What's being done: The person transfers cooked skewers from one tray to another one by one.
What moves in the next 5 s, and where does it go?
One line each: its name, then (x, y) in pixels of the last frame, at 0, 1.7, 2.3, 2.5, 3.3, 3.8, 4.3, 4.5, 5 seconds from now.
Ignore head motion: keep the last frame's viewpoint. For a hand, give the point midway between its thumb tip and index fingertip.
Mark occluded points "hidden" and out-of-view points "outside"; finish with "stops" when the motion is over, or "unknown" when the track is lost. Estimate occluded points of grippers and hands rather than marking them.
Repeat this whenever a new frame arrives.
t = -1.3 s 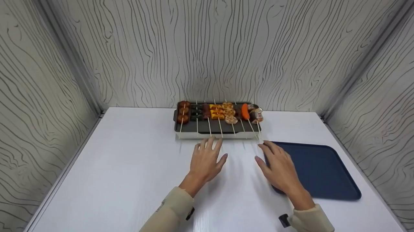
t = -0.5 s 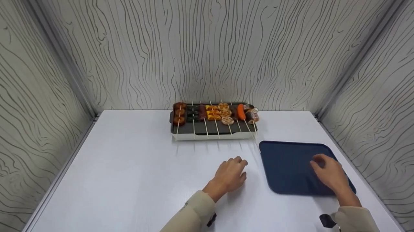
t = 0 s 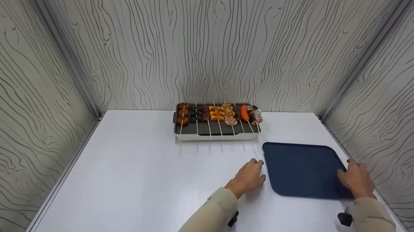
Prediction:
dark blue tray: (309, 169) (309, 171) (307, 169) (306, 169) (295, 167) (287, 168) (274, 168) (268, 168) (259, 168)
left hand: (268, 175) (272, 178) (269, 176) (267, 176) (257, 177) (248, 178) (236, 178) (230, 178) (221, 178)
right hand: (348, 170) (353, 180) (353, 177) (351, 177) (341, 172) (333, 172) (318, 172) (312, 172) (303, 172)

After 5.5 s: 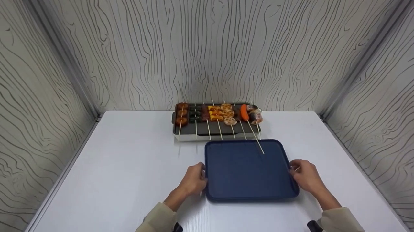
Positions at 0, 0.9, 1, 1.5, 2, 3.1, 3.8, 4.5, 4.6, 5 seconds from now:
dark blue tray: (249, 169) (232, 170) (231, 170) (226, 170) (223, 171) stops
left hand: (211, 180) (195, 181) (194, 181) (189, 182) (186, 183) (187, 184) (187, 173) stops
right hand: (295, 173) (278, 173) (276, 172) (271, 173) (268, 175) stops

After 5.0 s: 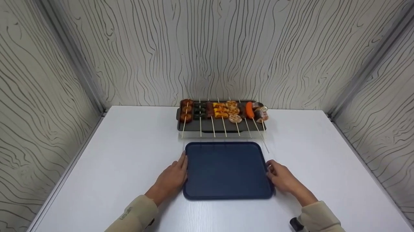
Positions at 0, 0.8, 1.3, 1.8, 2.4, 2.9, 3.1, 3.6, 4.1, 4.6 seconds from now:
fish chunk skewer: (261, 113) (261, 113) (261, 113) (260, 112) (260, 112) (261, 113) (261, 112) (265, 110) (269, 111) (274, 115)
right hand: (270, 176) (275, 163) (278, 142) (271, 135) (268, 136) (268, 136) (269, 135) (272, 132) (277, 134) (283, 139)

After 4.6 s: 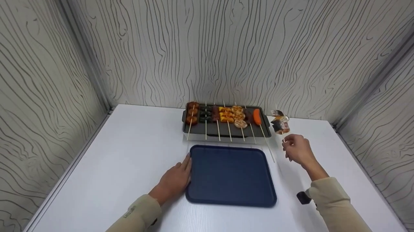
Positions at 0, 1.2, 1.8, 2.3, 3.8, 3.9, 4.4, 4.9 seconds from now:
fish chunk skewer: (280, 122) (273, 140) (267, 147) (264, 155) (264, 168) stops
right hand: (288, 147) (283, 169) (277, 177) (273, 186) (275, 199) stops

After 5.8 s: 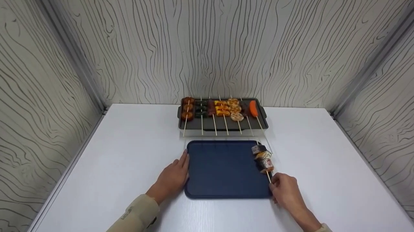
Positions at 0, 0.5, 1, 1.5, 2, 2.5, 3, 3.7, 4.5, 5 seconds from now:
right hand: (275, 190) (275, 191) (275, 192) (275, 192) (276, 183) (284, 166) (288, 147) (274, 139) (270, 143) (270, 145)

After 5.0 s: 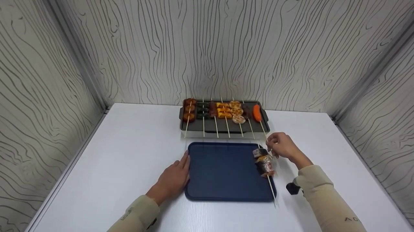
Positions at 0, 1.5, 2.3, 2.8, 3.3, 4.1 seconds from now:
orange sausage skewer: (257, 113) (272, 112) (273, 123) (270, 133) (268, 143) (256, 151)
right hand: (272, 149) (287, 152) (290, 167) (290, 180) (288, 190) (278, 196)

